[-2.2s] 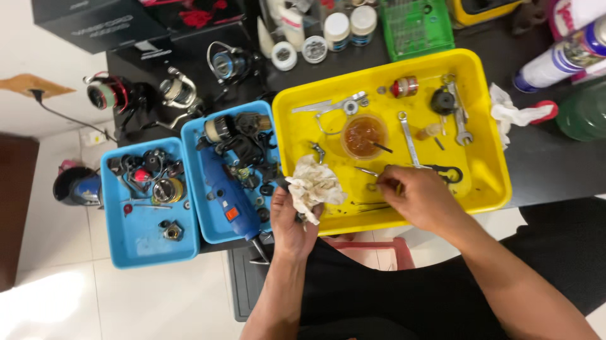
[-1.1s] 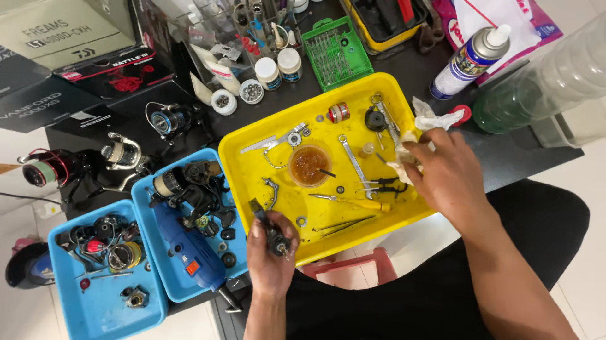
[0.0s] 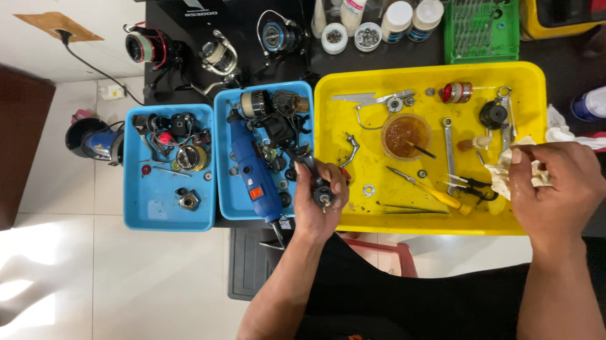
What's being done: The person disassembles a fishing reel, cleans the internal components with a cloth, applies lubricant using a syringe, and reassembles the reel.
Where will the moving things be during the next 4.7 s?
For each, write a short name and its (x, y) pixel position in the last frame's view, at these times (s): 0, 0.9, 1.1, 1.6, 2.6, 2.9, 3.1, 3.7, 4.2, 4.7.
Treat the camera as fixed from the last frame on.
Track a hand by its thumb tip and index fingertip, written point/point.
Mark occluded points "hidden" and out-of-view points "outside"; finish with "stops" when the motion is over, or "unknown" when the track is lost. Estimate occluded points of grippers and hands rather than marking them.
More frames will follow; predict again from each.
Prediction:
black fishing reel body: (320, 187) (321, 186) (319, 188) (330, 193) (406, 214) (401, 218) (402, 220) (397, 204) (399, 194) (403, 197)
small round metal bearing: (422, 174) (422, 174) (422, 172) (444, 183) (431, 204) (430, 207) (432, 209) (476, 172) (441, 210) (427, 207)
left hand: (299, 165)/(327, 180) (290, 170)/(326, 177) (291, 171)/(326, 178) (331, 175)/(331, 189) (423, 202)/(431, 203) (419, 207)/(427, 207) (421, 208)/(426, 210) (395, 176)/(413, 189) (402, 186)/(403, 182) (405, 188)/(409, 182)
right hand: (521, 149)/(528, 154) (427, 181)/(430, 167) (427, 179)/(428, 172) (447, 187)/(453, 180) (438, 208)/(442, 197) (433, 213)/(438, 200) (435, 215)/(437, 200) (490, 178)/(456, 172) (442, 223)/(444, 203) (427, 216)/(432, 201)

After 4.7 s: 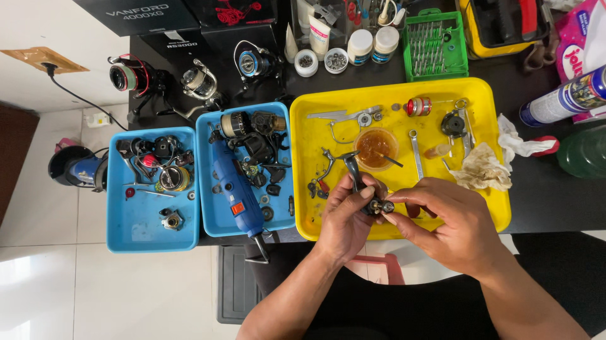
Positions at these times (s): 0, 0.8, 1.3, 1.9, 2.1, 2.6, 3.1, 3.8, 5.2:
left hand: (369, 191)/(371, 185) (375, 203)/(375, 185) (371, 206)/(372, 185) (369, 208)/(371, 186) (373, 207)/(372, 188) (378, 204)/(375, 190) (380, 210)/(377, 186) (376, 207)/(374, 183) (390, 209)/(383, 191)
right hand: (387, 214)/(389, 200) (380, 211)/(387, 199) (385, 214)/(385, 203) (384, 215)/(382, 205) (384, 217)/(384, 205) (392, 210)/(394, 204) (389, 209)/(390, 195) (385, 210)/(383, 195) (405, 201)/(404, 195)

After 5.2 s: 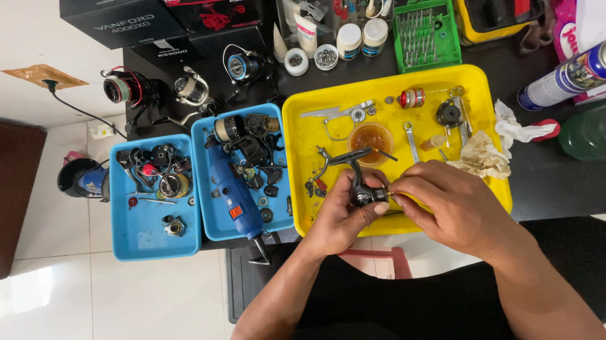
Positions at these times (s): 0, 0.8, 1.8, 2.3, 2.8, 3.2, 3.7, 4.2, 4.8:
black fishing reel body: (363, 192) (359, 196) (348, 191) (287, 182) (285, 185) (288, 189) (289, 190) stops
left hand: (383, 206)/(375, 188) (378, 211)/(371, 191) (365, 210)/(362, 186) (279, 175)/(287, 171) (280, 172)/(289, 181) (280, 168)/(289, 180) (283, 169)/(291, 183) (287, 170)/(295, 183) (287, 172)/(295, 184)
right hand: (397, 197)/(396, 191) (384, 209)/(390, 205) (373, 197)/(388, 212) (386, 189)/(391, 190) (436, 163)/(445, 168) (352, 205)/(351, 194) (345, 201)/(349, 194) stops

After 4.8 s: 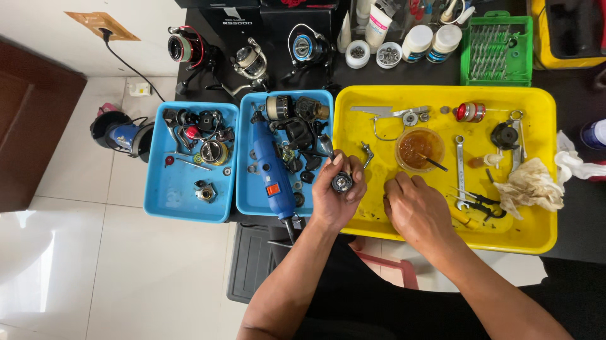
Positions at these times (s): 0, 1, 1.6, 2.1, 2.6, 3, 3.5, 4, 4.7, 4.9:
black fishing reel body: (340, 178) (397, 194) (394, 198) (391, 196) (390, 199) (396, 202) (396, 198) (401, 198) stops
flat silver retainer ring: hidden (425, 191) (419, 197) (417, 197) (428, 200) (429, 195) (418, 203) (425, 203) (426, 197) (426, 195)
left hand: (339, 158)/(344, 171) (418, 198)/(414, 198) (415, 205)/(411, 201) (410, 202)/(407, 199) (401, 184)/(398, 194) (404, 184)/(408, 199) (411, 196)/(409, 202) (421, 200)/(417, 203) (420, 198)/(416, 198) (420, 195)/(416, 195)
right hand: (387, 200)/(393, 194) (434, 188)/(428, 197) (426, 200)/(425, 199) (435, 201)/(431, 195) (440, 206)/(439, 202) (441, 204)/(441, 202) (448, 203)/(449, 186) (438, 206)/(433, 209) (437, 204)/(435, 204) (436, 203)/(435, 201)

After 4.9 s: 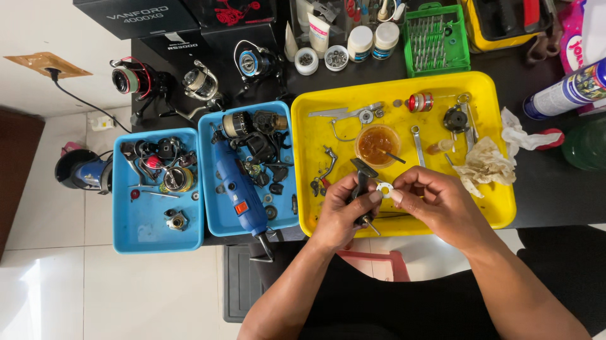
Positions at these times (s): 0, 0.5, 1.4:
black fishing reel body: (361, 194) (374, 196) (370, 195)
left hand: (378, 191)/(375, 192) (392, 193)/(386, 190) (384, 186)/(383, 186)
right hand: (393, 197)/(392, 195) (403, 187)/(402, 182) (403, 192)/(402, 189)

